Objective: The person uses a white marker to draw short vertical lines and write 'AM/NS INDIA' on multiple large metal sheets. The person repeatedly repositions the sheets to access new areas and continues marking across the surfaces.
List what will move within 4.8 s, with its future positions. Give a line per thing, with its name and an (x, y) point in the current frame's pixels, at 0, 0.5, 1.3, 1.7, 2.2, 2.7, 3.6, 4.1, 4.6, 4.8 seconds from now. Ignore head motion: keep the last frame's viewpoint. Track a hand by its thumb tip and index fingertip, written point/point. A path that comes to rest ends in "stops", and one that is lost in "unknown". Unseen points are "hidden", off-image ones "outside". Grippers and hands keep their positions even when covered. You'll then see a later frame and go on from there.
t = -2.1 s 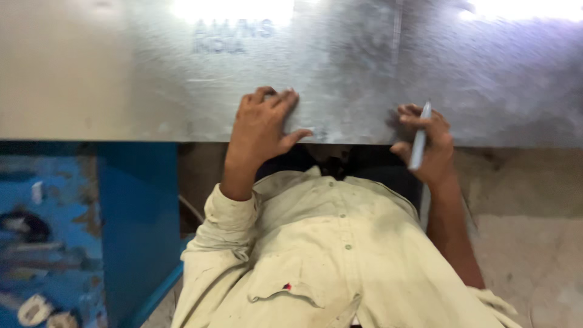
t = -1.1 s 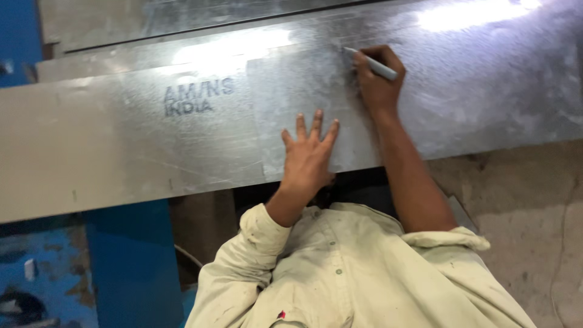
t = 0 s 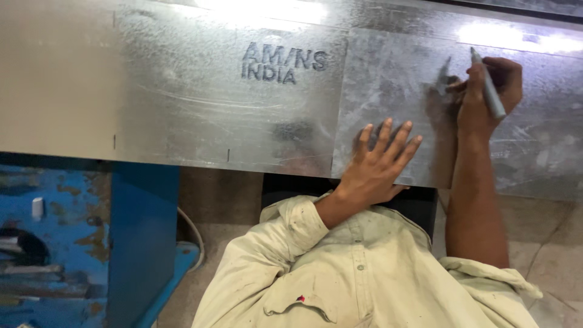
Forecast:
white marker pen: (487, 85) (478, 88) (464, 84) (475, 105) (455, 201) (452, 202) (504, 189) (530, 183) (502, 199) (482, 190)
long metal sheet printed AM/NS INDIA: (328, 102) (328, 102) (328, 102) (328, 102) (328, 102) (328, 102) (320, 94) (312, 88) (274, 99) (248, 86)
left hand: (404, 186)/(419, 136) (393, 184)/(424, 137) (388, 180)/(417, 132) (391, 178)/(419, 133) (395, 179)/(423, 131) (393, 176)/(423, 130) (244, 152)/(244, 137) (231, 154)/(236, 132) (199, 166)/(200, 145) (169, 148)/(172, 134)
right hand: (475, 68)/(482, 68) (468, 71)/(470, 74) (456, 66)/(459, 70) (466, 87)/(465, 94) (445, 181)/(447, 183) (440, 183)/(444, 184) (493, 128)/(493, 124) (533, 172)/(534, 176) (488, 185)/(502, 187) (475, 174)/(479, 177)

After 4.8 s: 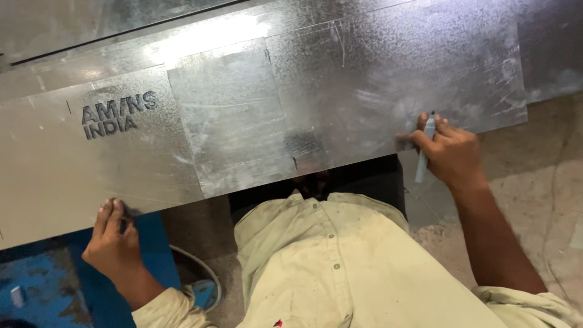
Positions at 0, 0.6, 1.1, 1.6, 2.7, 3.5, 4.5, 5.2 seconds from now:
white marker pen: (425, 148) (407, 149) (381, 154) (356, 155) (355, 145) stops
small rectangular metal template plate: (233, 117) (192, 133) (252, 126) (290, 114) (286, 99) (291, 98) stops
long metal sheet printed AM/NS INDIA: (174, 134) (132, 146) stops
left hand: (122, 217)/(117, 205) (173, 151)/(137, 145) (267, 131)/(221, 114) (274, 194)/(254, 144) (270, 179)/(258, 140) stops
right hand: (413, 134)/(419, 135) (395, 148)/(403, 139) (357, 180)/(364, 136) (335, 174)/(339, 139) (330, 164)/(342, 128) stops

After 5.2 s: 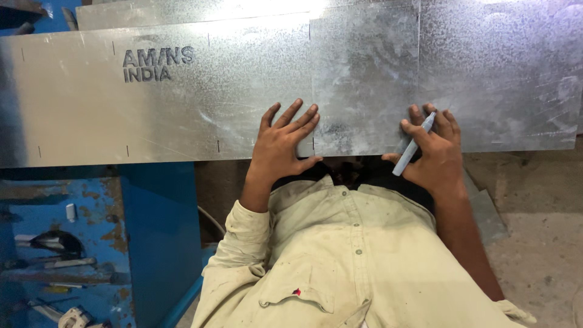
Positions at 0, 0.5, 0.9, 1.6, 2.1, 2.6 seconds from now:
white marker pen: (414, 143) (423, 157) (421, 160) (462, 155) (462, 38) (434, 46)
left hand: (321, 159)/(318, 117) (315, 161)/(315, 118) (316, 161)/(316, 121) (318, 166)/(311, 106) (399, 173)/(413, 109) (404, 167)/(414, 117)
right hand: (381, 157)/(405, 125) (399, 159)/(412, 135) (396, 159)/(409, 139) (441, 147)/(445, 125) (456, 20)/(436, 25) (428, 21)/(430, 5)

